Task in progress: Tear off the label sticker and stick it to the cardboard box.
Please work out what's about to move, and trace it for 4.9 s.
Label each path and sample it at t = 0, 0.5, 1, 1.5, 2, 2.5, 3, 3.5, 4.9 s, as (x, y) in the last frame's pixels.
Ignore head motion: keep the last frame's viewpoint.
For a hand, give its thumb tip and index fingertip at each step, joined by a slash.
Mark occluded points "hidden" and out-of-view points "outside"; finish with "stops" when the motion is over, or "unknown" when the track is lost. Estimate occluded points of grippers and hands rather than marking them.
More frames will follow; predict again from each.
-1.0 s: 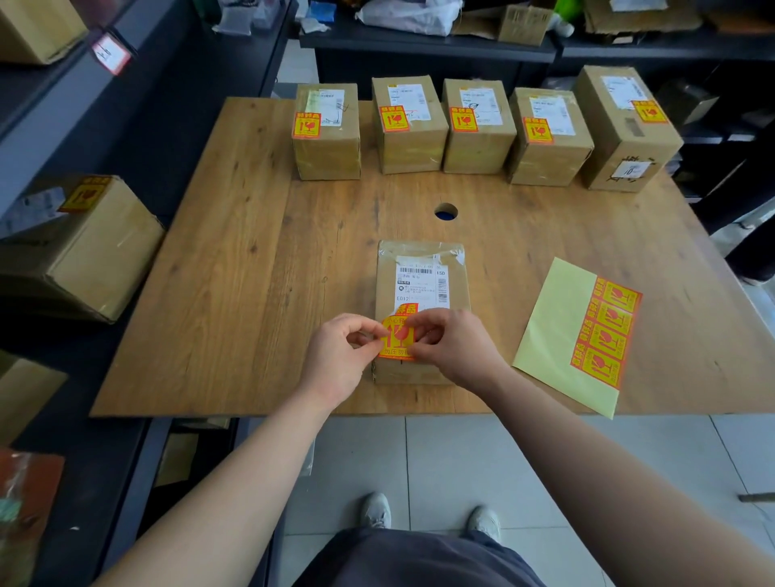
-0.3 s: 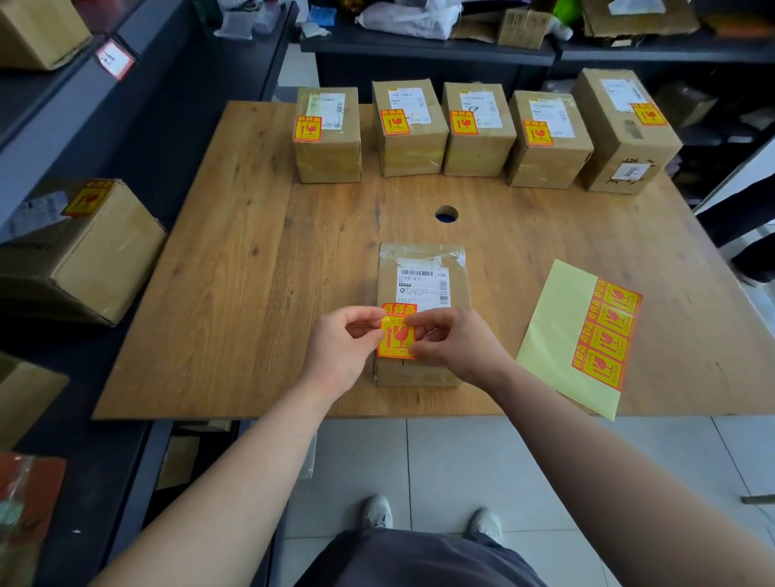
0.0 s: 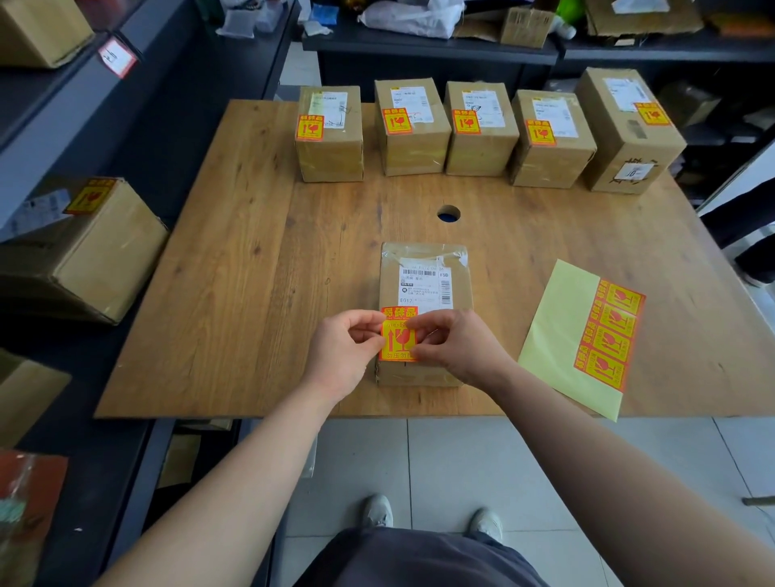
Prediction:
yellow and red fragile sticker: (398, 334) (399, 333) (398, 336) (398, 336) (397, 337) (398, 338) (398, 338) (386, 308) (272, 204)
cardboard box with white shipping label: (425, 312) (425, 312) (425, 312) (425, 312) (425, 312) (425, 312) (425, 312) (410, 286) (297, 193)
left hand: (382, 339)/(385, 318) (382, 337)/(385, 316) (380, 334)/(389, 309) (391, 345)/(393, 305) (396, 357)/(394, 304) (386, 335)/(380, 295) (386, 336)/(377, 298) (377, 305)/(385, 277) (269, 202)/(261, 187)
right hand: (410, 351)/(405, 326) (409, 351)/(403, 326) (405, 347)/(405, 323) (406, 343)/(410, 305) (406, 357)/(413, 306) (427, 341)/(418, 300) (418, 352)/(411, 306) (413, 328)/(431, 259) (303, 225)/(321, 185)

